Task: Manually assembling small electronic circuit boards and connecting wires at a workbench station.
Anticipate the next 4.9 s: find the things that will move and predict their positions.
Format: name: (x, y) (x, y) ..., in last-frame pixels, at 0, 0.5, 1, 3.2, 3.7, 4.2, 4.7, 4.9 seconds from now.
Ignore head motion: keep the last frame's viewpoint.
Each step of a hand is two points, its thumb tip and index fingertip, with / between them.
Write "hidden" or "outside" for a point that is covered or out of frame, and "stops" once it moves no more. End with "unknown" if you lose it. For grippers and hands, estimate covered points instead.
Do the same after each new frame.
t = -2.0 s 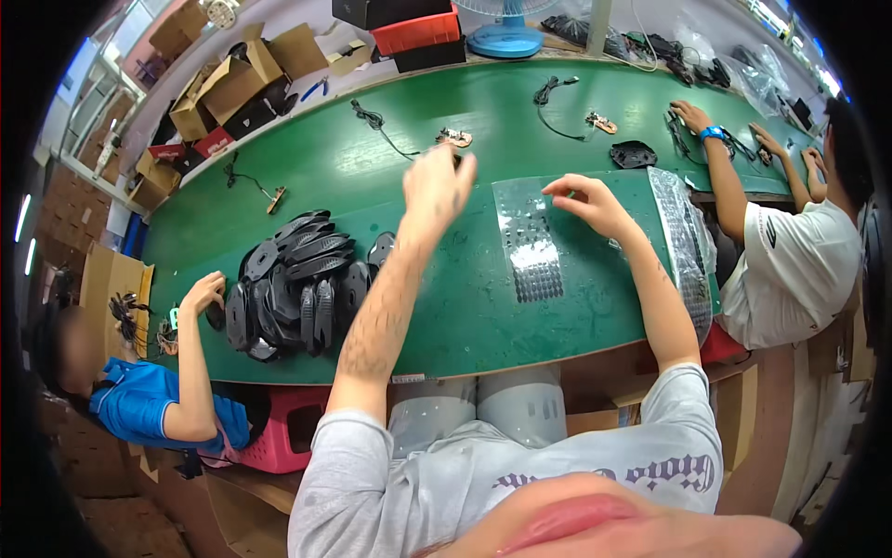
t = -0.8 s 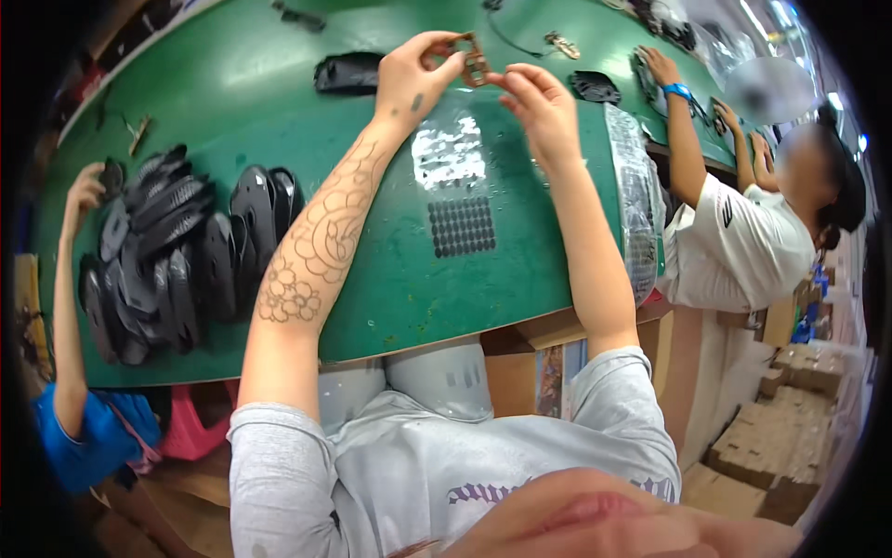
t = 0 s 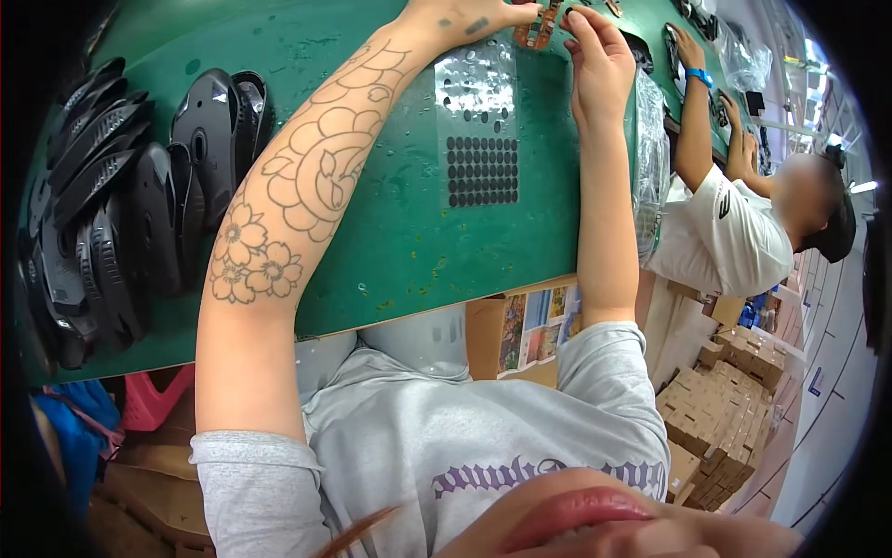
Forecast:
brown circuit board with black cable: (537, 24) (533, 20) (537, 22) (514, 21) (513, 19) (527, 25) (524, 14) (522, 10)
left hand: (534, 12)/outside (516, 17)/(503, 4) (539, 19)/(532, 6) (464, 46)/(457, 40) (480, 27)/(475, 23) (499, 5)/outside (501, 3)/outside outside
right hand: (569, 25)/(563, 16) (572, 21)/(567, 13) (567, 22)/(564, 15) (534, 16)/(522, 12) (537, 16)/(525, 11) (547, 17)/(535, 11) stops

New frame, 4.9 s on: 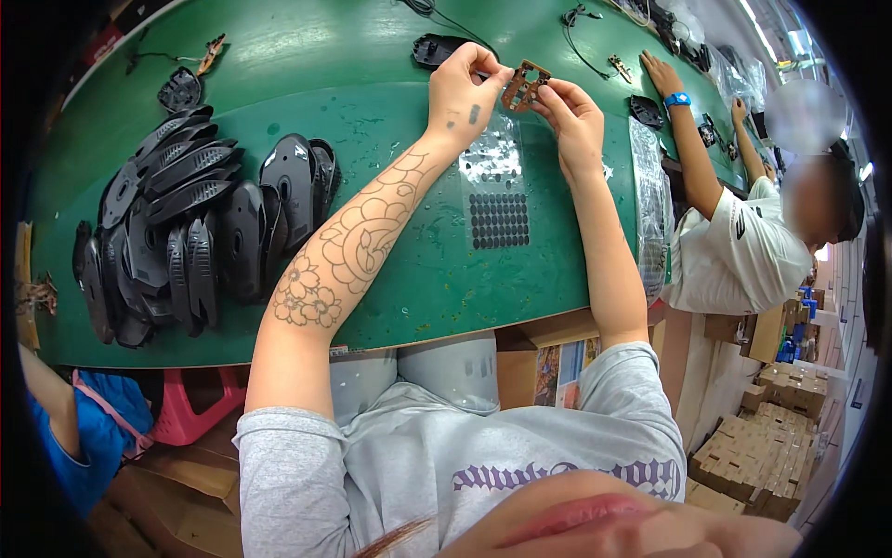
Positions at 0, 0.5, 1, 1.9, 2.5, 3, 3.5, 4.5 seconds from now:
left hand: (506, 76)/(498, 76) (502, 78)/(497, 77) (503, 78)/(505, 73) (504, 84)/(507, 81) (504, 87)/(507, 84) (504, 86)/(507, 80) (513, 87)/(515, 70) (508, 87)/(497, 85)

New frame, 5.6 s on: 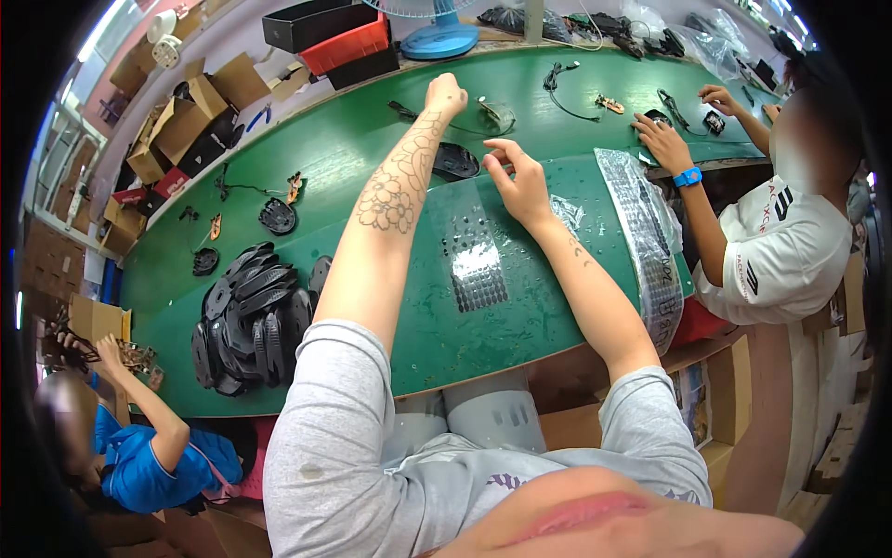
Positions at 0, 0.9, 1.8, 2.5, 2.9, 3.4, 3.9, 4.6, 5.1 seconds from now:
brown circuit board with black cable: (498, 117) (458, 134) stops
brown circuit board with black cable: (295, 187) (300, 178) (393, 121) (474, 176) (475, 176) (476, 178) (477, 178) (499, 161) (496, 164)
left hand: (465, 96)/(461, 94) (297, 181)/(288, 185) (387, 122)/(388, 127) (467, 176)/(463, 170) (467, 176)/(464, 169) (468, 178)/(465, 170) (468, 179)/(465, 170) (478, 210)/(475, 204) (475, 201)/(473, 196)
right hand: (489, 161)/(488, 144) (462, 214)/(456, 205) (466, 200)/(461, 197) (494, 167)/(506, 155) (495, 167)/(509, 160) (494, 168)/(514, 166) (494, 165)/(499, 161) (512, 152)/(507, 150) (509, 156)/(506, 152)

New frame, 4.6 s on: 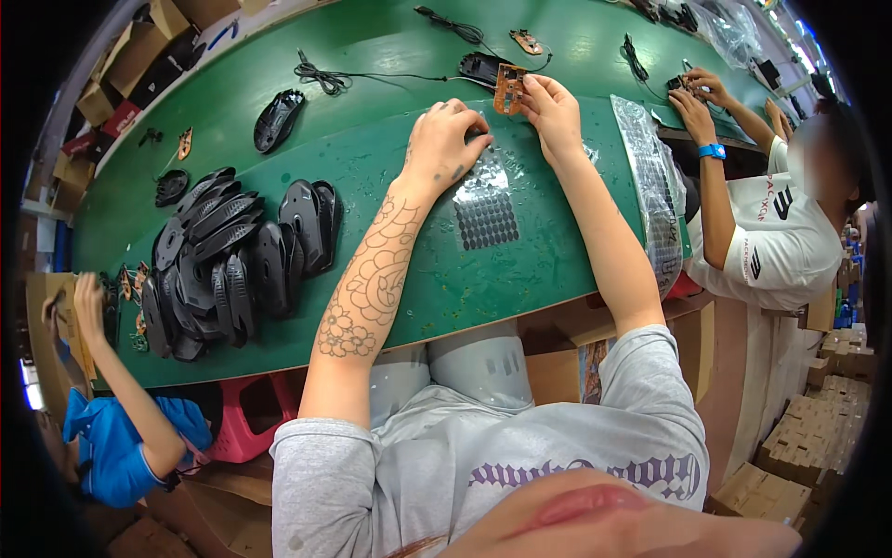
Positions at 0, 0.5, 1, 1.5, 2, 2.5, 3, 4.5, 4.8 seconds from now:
brown circuit board with black cable: (510, 89) (506, 92) (489, 103) stops
left hand: (483, 138)/(479, 131) (484, 128)/(481, 121) (466, 102)/(467, 98) (467, 103)/(468, 98) (469, 100)/(470, 95) (468, 102)/(469, 97) (468, 103)/(469, 97) (475, 103)/(462, 93) (475, 102)/(462, 94)
right hand: (527, 82)/(520, 80) (523, 87)/(518, 82) (506, 97)/(503, 90) stops

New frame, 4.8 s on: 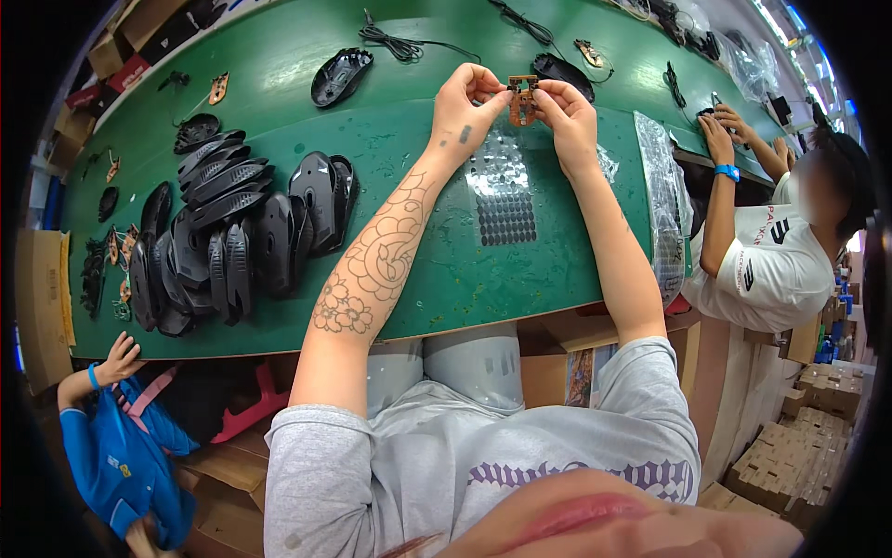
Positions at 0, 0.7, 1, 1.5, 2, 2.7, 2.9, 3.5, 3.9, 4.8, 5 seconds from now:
brown circuit board with black cable: (523, 100) (520, 100) (517, 68) (480, 53) (423, 36) stops
brown circuit board with black cable: (219, 89) (219, 89) (219, 89) (219, 89) (219, 89) outside (493, 1) (472, 114) (484, 126) stops
left hand: (506, 98)/(494, 88) (504, 97)/(492, 84) (489, 64)/(477, 49) outside (352, 14)/(354, 9) (301, 0)/(293, 7) (402, 9)/(399, 11) (477, 121)/(465, 98) (486, 129)/(477, 99) (492, 134)/(482, 102) (493, 135)/(484, 102)
right hand: (538, 96)/(534, 88) (537, 97)/(532, 89) (545, 87)/(540, 78) (549, 99)/(539, 92) (522, 87)/(512, 84) (525, 96)/(516, 93) (504, 130)/(498, 122) (509, 135)/(507, 127) (513, 117)/(512, 111) (514, 120)/(518, 108) (516, 120)/(523, 107)

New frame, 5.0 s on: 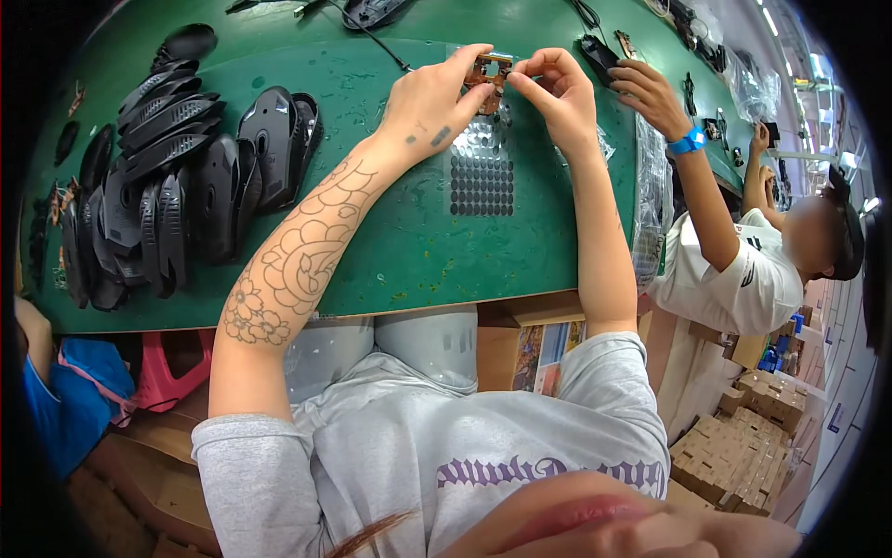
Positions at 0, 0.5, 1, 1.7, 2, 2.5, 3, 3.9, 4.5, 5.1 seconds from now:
brown circuit board with black cable: (489, 82) (489, 85) (492, 82) (511, 65) (510, 68) (508, 70) (499, 79) (497, 84) (507, 78) hidden
left hand: (484, 93)/(481, 57) (485, 95)/(489, 59) (487, 95)/(491, 58) (465, 100)/(462, 97) (467, 103)/(465, 102) (478, 93)/(480, 88) (472, 74)/(475, 68) (470, 76)/(469, 68) (478, 63)/(481, 55) unknown
right hand: (512, 82)/(524, 70) (510, 82)/(520, 66) (514, 79)/(506, 73) (532, 66)/(526, 60) stops

